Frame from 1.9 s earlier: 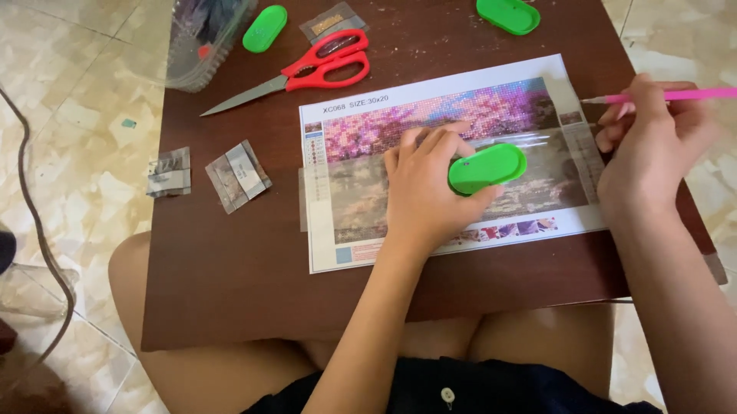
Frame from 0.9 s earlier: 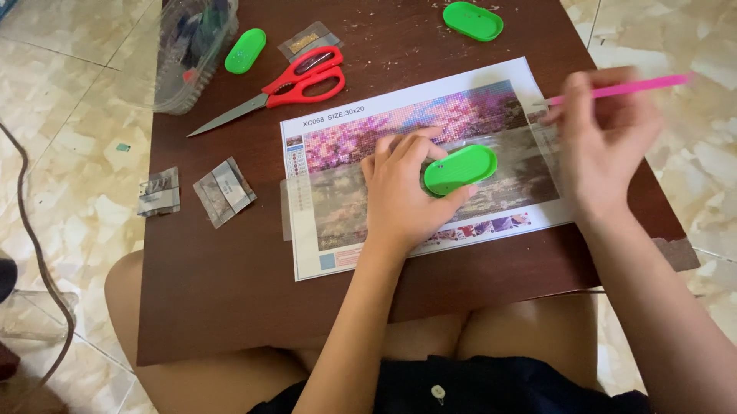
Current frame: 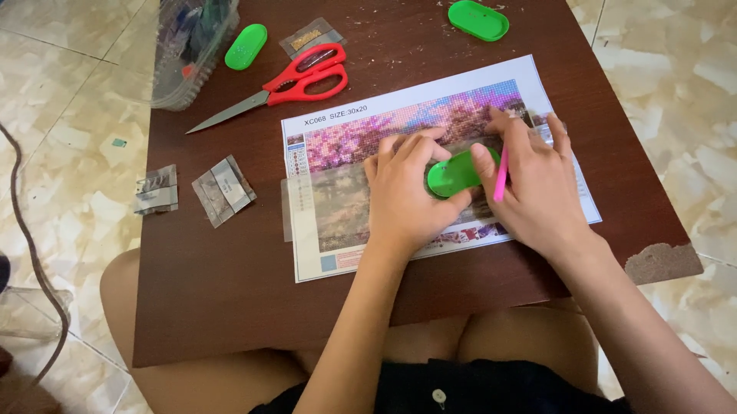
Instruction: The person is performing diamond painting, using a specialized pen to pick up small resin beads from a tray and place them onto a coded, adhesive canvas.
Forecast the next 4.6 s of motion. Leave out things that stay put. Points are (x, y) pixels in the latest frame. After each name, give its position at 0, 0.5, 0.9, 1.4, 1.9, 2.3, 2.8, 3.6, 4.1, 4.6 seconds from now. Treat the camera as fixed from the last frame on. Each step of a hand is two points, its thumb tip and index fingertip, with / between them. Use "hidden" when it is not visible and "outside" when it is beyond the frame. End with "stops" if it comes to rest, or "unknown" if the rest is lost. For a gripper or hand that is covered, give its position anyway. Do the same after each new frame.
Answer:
green oval bead tray: (461, 171) (463, 175) (466, 190) (474, 197) (482, 202) (483, 204) (482, 203) (477, 182) stops
pink applicator pen: (502, 170) (599, 143) (618, 149) (615, 150) (613, 149) (613, 149) (640, 146) stops
clear plastic cover film: (474, 202) (474, 202) (513, 194) (518, 203) (525, 203) (528, 203) (528, 200) (522, 193) stops
left hand: (466, 196)/(445, 167) (475, 196)/(443, 173) (475, 211)/(449, 169) (483, 218)/(451, 193) (489, 228)/(460, 193) (490, 228)/(463, 195) (490, 228)/(464, 193) (489, 201)/(456, 171) (485, 198)/(455, 169) (485, 196)/(455, 169)
right hand: (477, 151)/(492, 123) (566, 134)/(557, 120) (577, 136)/(576, 125) (576, 137)/(571, 127) (568, 134)/(574, 126) (574, 143)/(576, 125) (603, 145)/(607, 120) (600, 153)/(609, 122) (597, 147)/(606, 117) (595, 143)/(605, 117)

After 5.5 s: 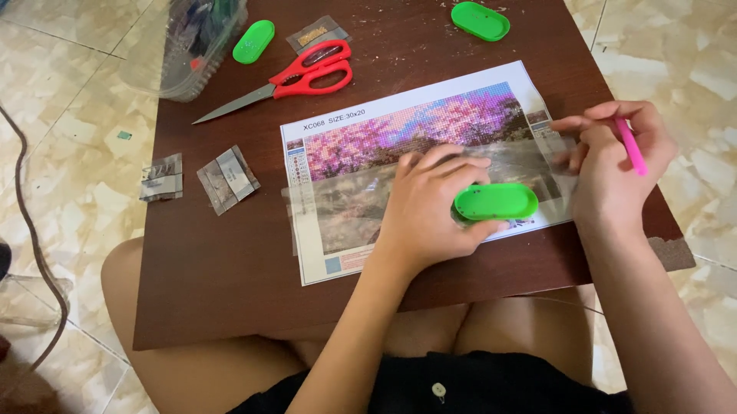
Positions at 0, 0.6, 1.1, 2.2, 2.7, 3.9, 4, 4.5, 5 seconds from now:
pink applicator pen: (630, 144) (632, 146) (646, 157) (646, 158) (647, 157) (635, 154) (634, 155) (628, 152) (605, 148)
right hand: (591, 133)/(595, 117) (599, 134)/(597, 122) (604, 117)/(599, 145) (611, 113)/(596, 147) (613, 113)/(597, 148) (585, 111)/(599, 143) (586, 112)/(599, 140) (573, 117)/(589, 134) (560, 142)/(589, 122)

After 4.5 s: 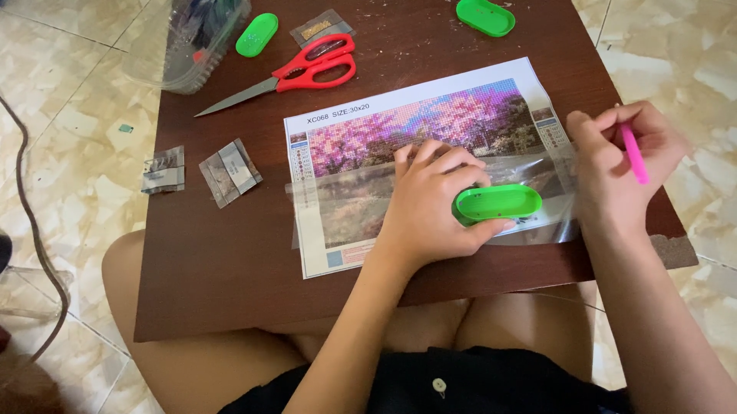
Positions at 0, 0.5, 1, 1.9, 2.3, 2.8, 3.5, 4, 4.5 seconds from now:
green oval bead tray: (497, 202) (498, 203) (494, 205) (433, 206) (433, 202) stops
pink applicator pen: (632, 149) (609, 146) (604, 143) (592, 145) (563, 160) (510, 185) (500, 189) (501, 191) (507, 192)
clear plastic cover film: (516, 176) (518, 179) (523, 190) (467, 231) (459, 228) (445, 228) (431, 234) stops
left hand: (514, 228)/(486, 192) (513, 227)/(485, 192) (507, 228)/(476, 200) (445, 232)/(422, 195) (444, 227)/(421, 193) (451, 221)/(423, 187) (446, 224)/(423, 186) stops
right hand: (577, 114)/(593, 131) (564, 139)/(594, 119) (561, 147)/(586, 124) (565, 109)/(558, 95) (532, 136)/(485, 161) (464, 170)/(456, 180) (458, 169)/(445, 188) (457, 171)/(446, 190) (461, 173)/(451, 191)

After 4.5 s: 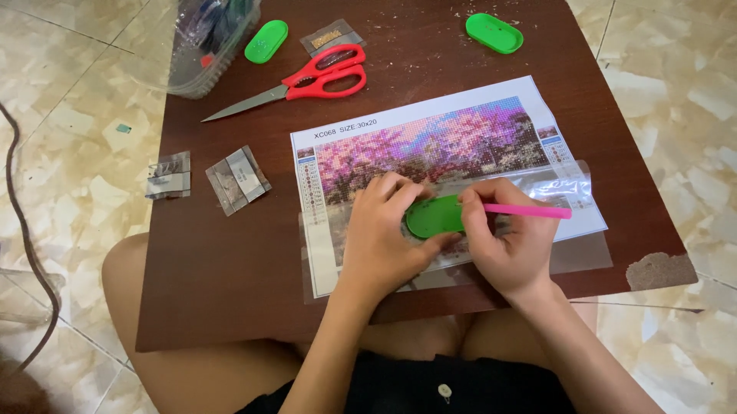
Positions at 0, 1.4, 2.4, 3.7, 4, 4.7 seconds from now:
pink applicator pen: (516, 209) (482, 210) (473, 212) (512, 158) (508, 160) (511, 164)
left hand: (453, 239)/(431, 201) (448, 233)/(428, 202) (444, 226)/(425, 203) (451, 241)/(432, 200) stops
right hand: (472, 189)/(461, 206) (447, 204)/(450, 207) (436, 206)/(439, 211) (478, 157)/(478, 164) stops

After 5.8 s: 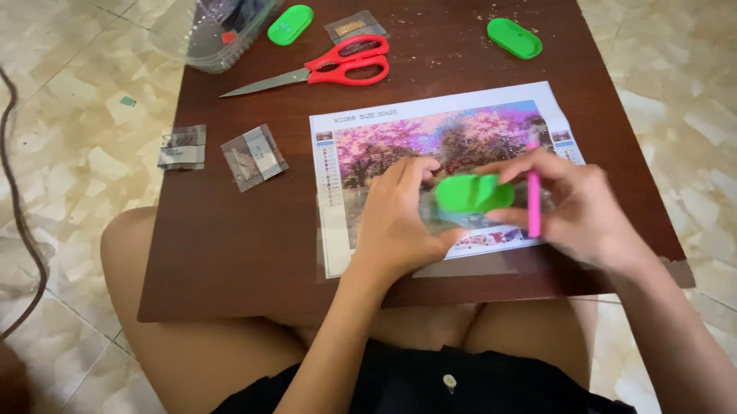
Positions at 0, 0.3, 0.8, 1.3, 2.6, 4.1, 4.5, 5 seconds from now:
green oval bead tray: (473, 193) (471, 190) (463, 198) (463, 198) stops
pink applicator pen: (534, 192) (530, 193) (515, 193) (583, 173) (543, 138) (526, 143) (540, 155) (521, 196)
left hand: (465, 232)/(440, 172) (465, 233)/(442, 178) (461, 223)/(446, 185) stops
right hand: (494, 226)/(496, 184) (487, 220)/(498, 185) (479, 221)/(485, 188) (544, 163)/(520, 166) (502, 133)/(501, 152) (489, 146)/(490, 161) (500, 151)/(498, 173) (474, 231)/(479, 188)

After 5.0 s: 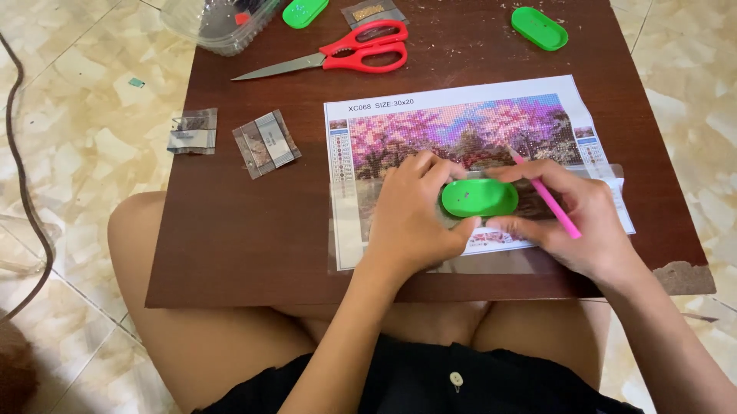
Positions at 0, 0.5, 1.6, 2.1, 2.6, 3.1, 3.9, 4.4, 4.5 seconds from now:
green oval bead tray: (479, 198) (490, 180) (479, 190) stops
pink applicator pen: (545, 193) (564, 181) (573, 177) (587, 167) (557, 132) (561, 131) (554, 133) (546, 137) (546, 138)
left hand: (474, 223)/(462, 182) (476, 223)/(453, 168) (472, 216)/(460, 181) stops
right hand: (494, 227)/(501, 183) (503, 212)/(517, 172) (530, 173)/(523, 193) (542, 158)/(531, 179) (516, 125)/(509, 156) (523, 123)/(516, 155) (517, 128)/(513, 160) (510, 135)/(509, 151) (508, 136)/(508, 151)

